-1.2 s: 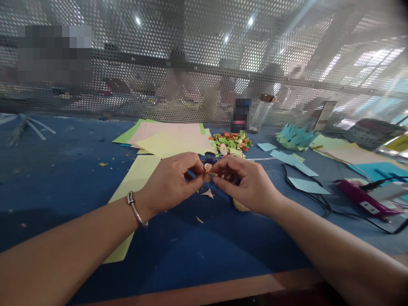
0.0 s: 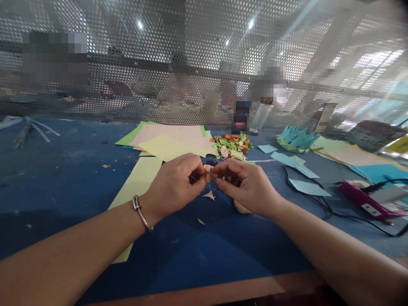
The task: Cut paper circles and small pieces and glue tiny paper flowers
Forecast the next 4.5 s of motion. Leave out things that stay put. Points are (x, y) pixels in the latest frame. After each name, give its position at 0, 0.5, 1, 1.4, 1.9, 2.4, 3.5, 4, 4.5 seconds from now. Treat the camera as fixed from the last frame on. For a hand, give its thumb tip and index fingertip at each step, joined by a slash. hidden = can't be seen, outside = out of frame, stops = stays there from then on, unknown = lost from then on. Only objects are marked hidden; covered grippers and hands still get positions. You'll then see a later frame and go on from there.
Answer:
tiny peach paper flower: (208, 173) (207, 173) (206, 167) (208, 169) (246, 149) hidden hidden hidden hidden
rectangular yellow paper strip: (132, 194) (132, 194) (132, 194) (132, 194) (132, 194) (123, 211) (169, 172) (143, 185) (151, 196)
yellow paper sheet with scalloped cutouts: (170, 147) (170, 147) (170, 147) (170, 147) (170, 147) (170, 147) (170, 147) (170, 147) (181, 149)
left hand: (203, 175)/(204, 178) (202, 175)/(201, 179) (201, 171)/(201, 173) (202, 174)/(202, 176) (186, 159)/(186, 159) (154, 160)/(146, 160) (134, 158)/(135, 157) (121, 155)/(118, 156) (180, 169)/(179, 158)
right hand: (215, 182)/(211, 177) (214, 181)/(210, 178) (213, 179)/(215, 177) (214, 179)/(216, 183) (246, 147)/(248, 152) (234, 161)/(239, 165) (230, 187)/(232, 188) (233, 187)/(234, 189) (236, 186)/(237, 187)

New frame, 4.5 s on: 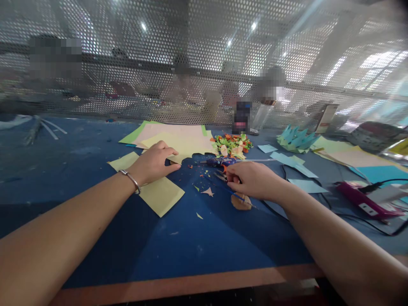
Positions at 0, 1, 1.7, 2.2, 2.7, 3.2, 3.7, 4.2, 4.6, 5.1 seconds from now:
yellow paper sheet with scalloped cutouts: (180, 145) (188, 136) (198, 148) (204, 146) (204, 145) (205, 143) (196, 141) (195, 143) (199, 143) (202, 147)
small brown cardboard circle template: (174, 161) (174, 161) (174, 161) (171, 158) (165, 150) (210, 165) (205, 165) (208, 170) stops
blue pen: (237, 197) (228, 203) stops
left hand: (180, 165)/(179, 156) (177, 140)/(176, 130) (183, 146)/(175, 126) (173, 160)/(170, 154) (171, 153)/(171, 146) (215, 167)/(218, 164) (212, 164)/(209, 156) (211, 158)/(216, 162) (207, 161)/(209, 152) (209, 171)/(206, 140)
right hand: (233, 183)/(234, 184) (239, 197)/(232, 195) (222, 163)/(223, 165) (224, 156)/(230, 159) (224, 157)/(229, 160) (219, 157)/(226, 160) (216, 167)/(217, 159) (216, 172)/(214, 168) stops

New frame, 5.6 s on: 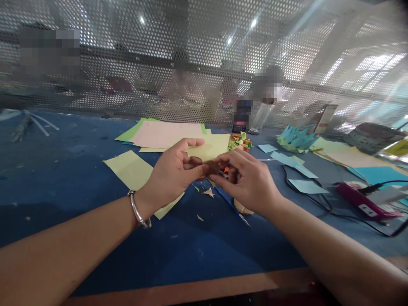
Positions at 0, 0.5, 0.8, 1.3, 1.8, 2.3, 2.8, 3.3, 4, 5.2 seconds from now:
yellow paper sheet with scalloped cutouts: (209, 146) (210, 144) (211, 144) (203, 146) (208, 150) (217, 153) (204, 146) (201, 149) (200, 146) (196, 146)
small brown cardboard circle template: (211, 168) (210, 171) (211, 171) (209, 168) (212, 169) (215, 164) (195, 157) (200, 160) (196, 155) (203, 157)
small dark thread snips: (240, 186) (240, 186) (240, 186) (240, 186) (240, 186) (240, 186) (223, 177) (222, 169) (212, 176) (214, 157)
left hand: (215, 168)/(206, 143) (210, 159)/(209, 151) (211, 159)/(210, 150) (212, 164)/(201, 138) (217, 168)/(199, 130) (197, 152)/(202, 157) (199, 157)/(192, 159) (205, 161)/(200, 161) (200, 155)/(195, 154) (207, 159)/(197, 162)
right hand: (214, 177)/(217, 166) (216, 180)/(215, 168) (216, 181)/(215, 169) (218, 171)/(220, 164) (216, 164)/(221, 168) (220, 159)/(223, 162) (226, 179)/(229, 181) (228, 179)/(230, 181) (214, 174)/(219, 178) (216, 160)/(220, 168)

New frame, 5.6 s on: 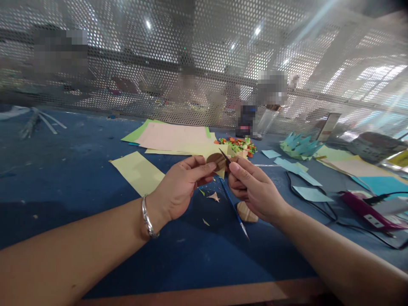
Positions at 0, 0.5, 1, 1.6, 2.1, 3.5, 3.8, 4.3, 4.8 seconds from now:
yellow paper sheet with scalloped cutouts: (207, 150) (207, 148) (207, 149) (212, 147) (213, 146) (215, 147) (216, 149) stops
left hand: (220, 165)/(209, 168) (221, 165)/(209, 168) (221, 164)/(211, 167) (217, 163)/(214, 160) (215, 161)/(211, 149) (213, 161)/(208, 147) (213, 163)/(207, 147) (212, 162)/(208, 154) (214, 167)/(209, 158)
right hand: (229, 163)/(238, 175) (229, 162)/(236, 175) (229, 164)/(235, 175) (228, 165)/(231, 176) (229, 165)/(233, 176) (227, 168)/(232, 179) stops

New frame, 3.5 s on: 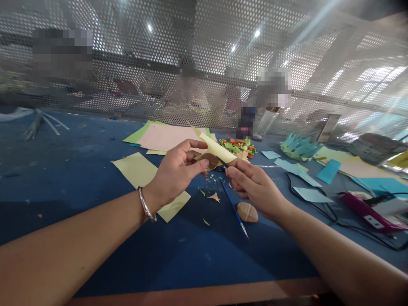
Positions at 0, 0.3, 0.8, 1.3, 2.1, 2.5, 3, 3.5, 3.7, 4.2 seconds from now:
yellow paper sheet with scalloped cutouts: (215, 148) (217, 150) (217, 149) (219, 151) (219, 153) (219, 156) (221, 157) (223, 156) stops
small brown cardboard circle template: (210, 161) (210, 162) (210, 162) (211, 164) (211, 167) (210, 169) (210, 170) (209, 171) (208, 169) (219, 172)
small dark thread snips: (226, 166) (226, 166) (226, 166) (225, 167) (225, 168) (224, 170) (224, 171) (223, 170) (223, 167) (238, 165)
left hand: (213, 162)/(208, 147) (214, 163)/(208, 148) (212, 163)/(208, 154) (215, 167)/(209, 158) (216, 169)/(206, 152) (216, 170)/(209, 152) (215, 171)/(211, 152) (216, 175)/(213, 152) (214, 171)/(210, 146) (228, 174)/(219, 159)

